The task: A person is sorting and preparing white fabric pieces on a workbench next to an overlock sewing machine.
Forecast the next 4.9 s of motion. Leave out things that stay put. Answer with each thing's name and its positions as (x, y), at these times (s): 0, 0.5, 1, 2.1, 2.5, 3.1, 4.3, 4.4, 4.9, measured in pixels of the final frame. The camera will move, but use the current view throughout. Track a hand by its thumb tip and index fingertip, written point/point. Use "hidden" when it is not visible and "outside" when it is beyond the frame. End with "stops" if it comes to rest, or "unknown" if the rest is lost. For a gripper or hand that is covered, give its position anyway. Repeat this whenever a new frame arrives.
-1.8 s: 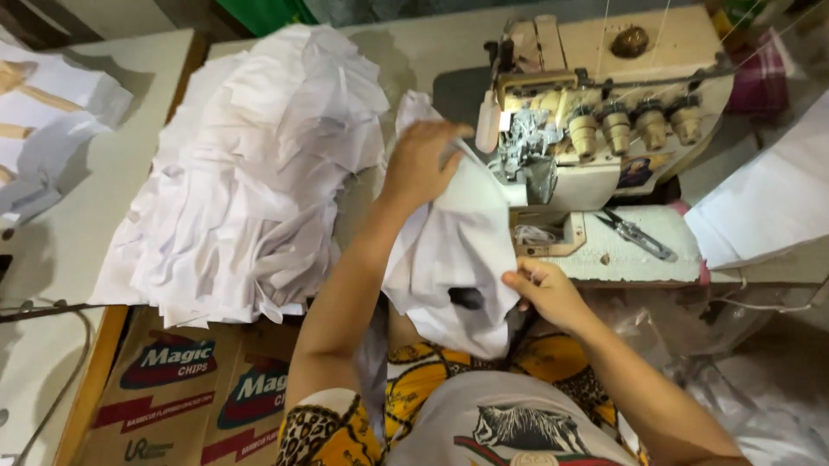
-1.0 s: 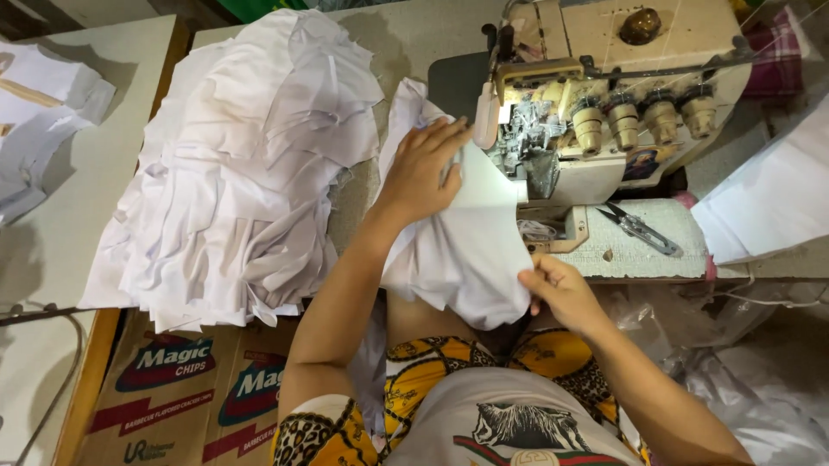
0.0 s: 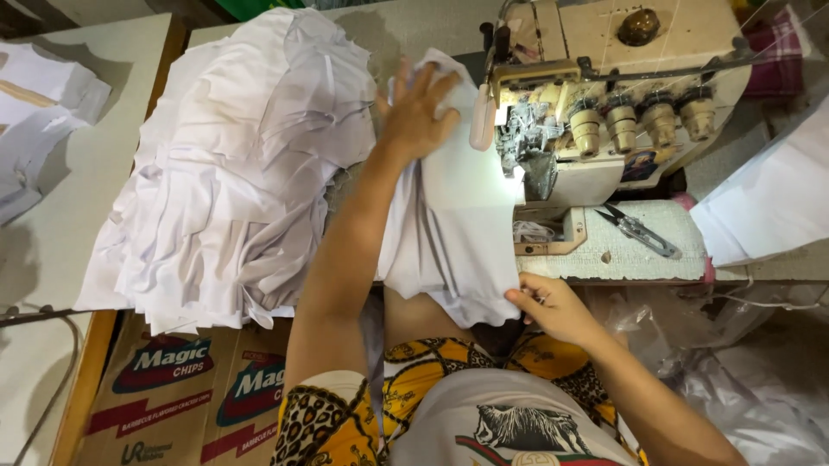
white garment body: (453, 207) (458, 214) (456, 209) (440, 208) (445, 205) (430, 206) stops
white fabric sleeve piece: (771, 201) (771, 201) (771, 201) (771, 201) (771, 201) outside outside outside (589, 301)
left hand: (457, 106)/(460, 72) (465, 140)/(477, 114) (462, 104)/(469, 70) (378, 183)/(365, 152) (399, 220)/(401, 202) (697, 286)/(697, 293) (729, 251)/(764, 237) (733, 262)/(764, 239) (548, 260)/(563, 261)
right hand: (510, 294)/(508, 303) (513, 295)/(521, 306) (516, 293)/(520, 307) (687, 288)/(682, 294) (804, 228)/(797, 227) (792, 242)/(787, 239) outside outside (588, 316)/(587, 278)

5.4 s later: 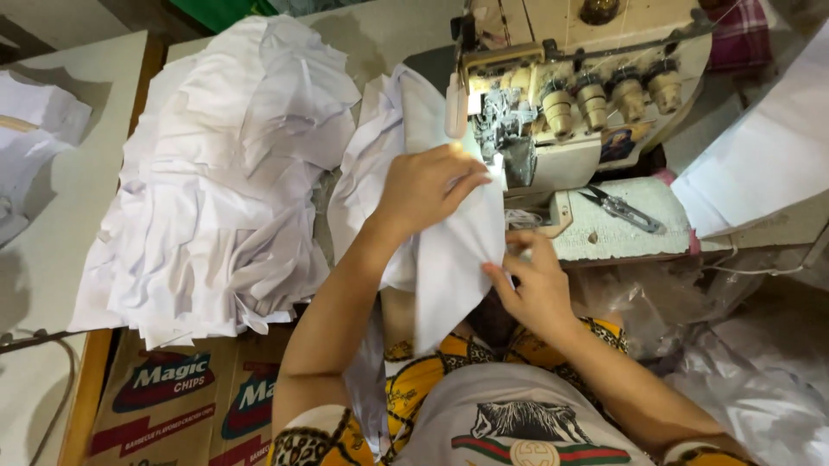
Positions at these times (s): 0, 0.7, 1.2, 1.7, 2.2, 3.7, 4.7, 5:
white garment body: (376, 175) (380, 182) (379, 185) (381, 183) (381, 180) (388, 195) (381, 192) (370, 188)
white fabric sleeve piece: (456, 252) (456, 233) (455, 235) (462, 245) (477, 235) (456, 201) (445, 175) (444, 171)
left hand: (486, 175)/(481, 176) (484, 176)/(462, 175) (483, 178)/(467, 177) (478, 188)/(482, 176) (486, 197)/(484, 167) (380, 263)/(361, 260) (403, 224)/(425, 215) (440, 220)/(451, 213)
right hand: (483, 269)/(497, 270) (468, 274)/(486, 281) (465, 278)/(483, 287) (472, 277)/(489, 286) (487, 266)/(502, 275) (483, 220)/(490, 232) (474, 233)/(481, 228) (480, 232)/(481, 232)

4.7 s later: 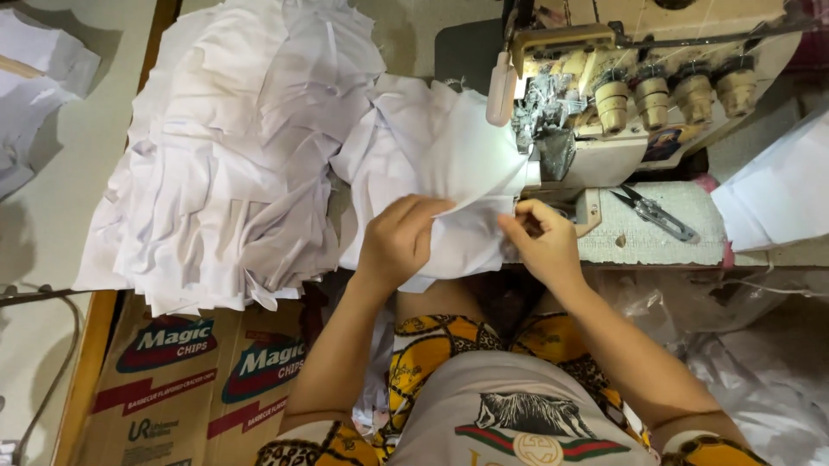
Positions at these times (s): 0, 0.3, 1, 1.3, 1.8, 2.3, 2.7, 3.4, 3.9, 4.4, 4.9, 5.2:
white garment body: (408, 175) (397, 171) (405, 186) (404, 187) (406, 186) (406, 182) (407, 182) (406, 183) (411, 165) (425, 191) (439, 218) (448, 228)
white fabric sleeve piece: (477, 162) (476, 158) (491, 173) (490, 161) (494, 173) (496, 178) (497, 179) (497, 180) (471, 118) (463, 111) (490, 190) (493, 202)
metal thread snips: (655, 215) (655, 215) (655, 215) (655, 215) (655, 215) (655, 215) (655, 215) (655, 215) (655, 215) (644, 204) (663, 217) (577, 174)
left hand: (428, 211)/(452, 203) (469, 211)/(482, 204) (518, 244)/(516, 232) (521, 217)/(519, 207) (486, 239)/(502, 225) (516, 250)/(517, 255) (525, 264)/(524, 271) (493, 268)/(502, 266) (479, 171)/(494, 172) (493, 149)/(487, 125) (479, 162)/(469, 140) (478, 171)/(468, 167)
right hand: (499, 225)/(507, 221) (505, 225)/(505, 224) (529, 220)/(526, 234) (537, 198)/(533, 219) (516, 238)/(519, 242) (520, 270)/(519, 262) (527, 271)/(520, 256) (523, 269)/(519, 266) (523, 172)/(558, 190) (619, 206)/(633, 205) (698, 233)/(695, 252) (567, 189)/(575, 171)

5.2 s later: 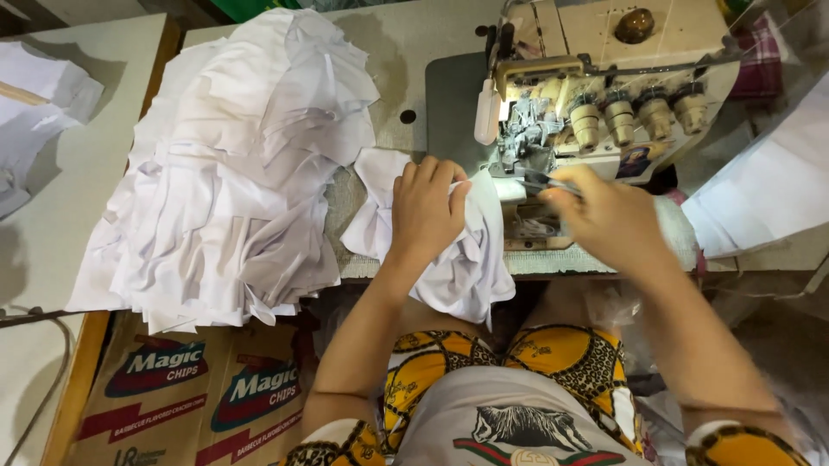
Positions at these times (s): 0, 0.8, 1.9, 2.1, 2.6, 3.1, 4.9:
white garment body: (440, 239) (412, 235) (638, 316) (445, 267) (419, 222) (445, 203) (462, 184)
metal thread snips: (557, 186) (590, 221) (608, 217) stops
left hand: (467, 185)/(458, 182) (555, 273)/(571, 268) (418, 298)/(433, 291) (323, 228)/(314, 209) (448, 168)/(469, 150) (467, 146)/(469, 115) (446, 241)/(460, 231)
right hand: (548, 200)/(555, 185) (574, 223)/(580, 196) (726, 217)/(733, 203) (496, 212)/(481, 189) (481, 256)/(488, 236) (506, 245)/(506, 242) outside

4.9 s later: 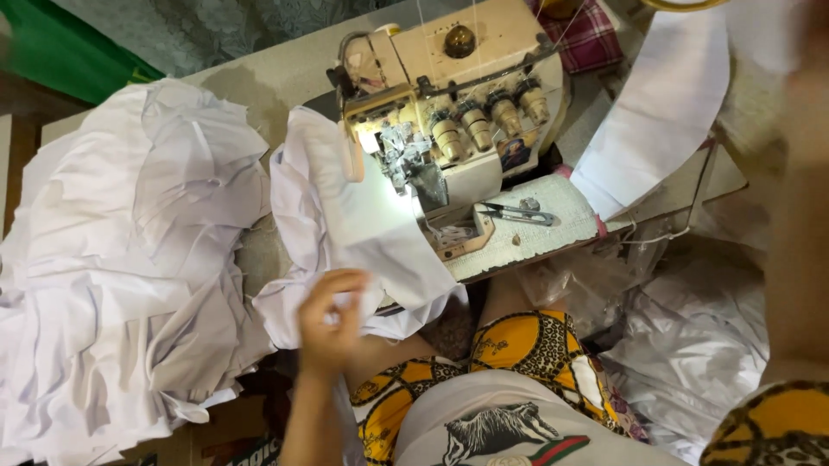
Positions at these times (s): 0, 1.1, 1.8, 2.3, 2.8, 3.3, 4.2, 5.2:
white garment body: (356, 233) (300, 242) (306, 252) (301, 246) (299, 248) (323, 254) (304, 264) (278, 253)
white fabric sleeve piece: (658, 114) (390, 263) (389, 257) (400, 268) (413, 258) (394, 232) (369, 193) (374, 201)
left hand: (358, 294)/(368, 280) (391, 205)/(379, 205) (379, 209)/(368, 211) (392, 226)/(393, 205) (389, 207)/(379, 209) (367, 180)/(350, 162) (273, 220)/(255, 222) (365, 261)/(372, 244)
right hand: (754, 79)/(755, 33) (410, 288)/(429, 289) (403, 298)/(413, 302) (413, 296)/(424, 299) (424, 286)/(436, 295) (408, 260)/(423, 270) (409, 272)/(407, 278) (404, 281)/(401, 286)

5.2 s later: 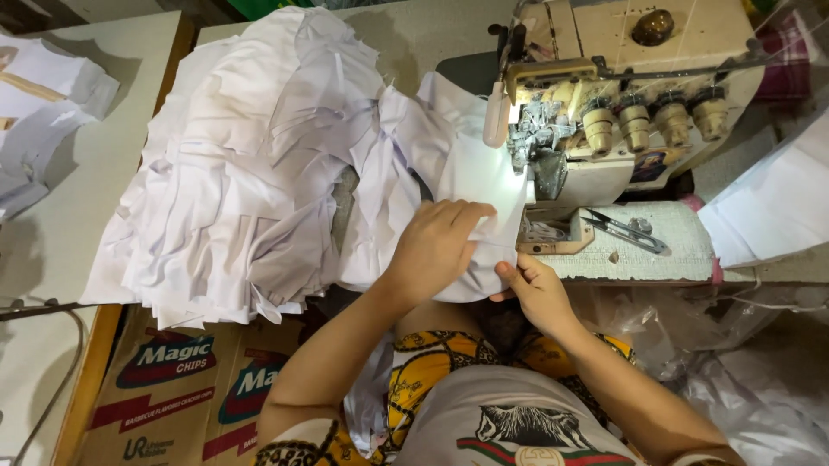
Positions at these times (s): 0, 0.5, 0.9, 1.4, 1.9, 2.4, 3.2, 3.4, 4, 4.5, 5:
white garment body: (395, 194) (407, 197) (400, 202) (409, 190) (419, 191) (421, 194) (422, 175) (428, 180) (423, 203) (440, 228) (436, 231)
white fabric sleeve piece: (482, 175) (492, 184) (488, 168) (489, 190) (494, 199) (501, 202) (489, 175) (471, 136) (466, 163) (491, 206) (489, 230)
metal thread snips: (626, 232) (626, 232) (626, 232) (626, 232) (626, 232) (626, 232) (626, 232) (626, 232) (621, 228) (556, 198) (570, 196)
left hand: (474, 227)/(487, 213) (501, 272)/(509, 259) (514, 219)/(514, 219) (463, 252)/(472, 246) (508, 266)/(506, 264) (516, 283)/(512, 286) (487, 224)/(502, 221) (477, 180)/(496, 177) (503, 199)/(483, 184) (471, 198)/(463, 191) (476, 216)/(474, 211)
right hand: (496, 259)/(488, 264) (512, 264)/(499, 264) (518, 211)/(505, 218) (502, 252)/(505, 257) (512, 284)/(511, 282) (516, 289)/(511, 282) (522, 221)/(548, 220) (521, 180)/(548, 201) (624, 232)/(621, 220) (556, 209)/(564, 199) (558, 207)/(569, 185)

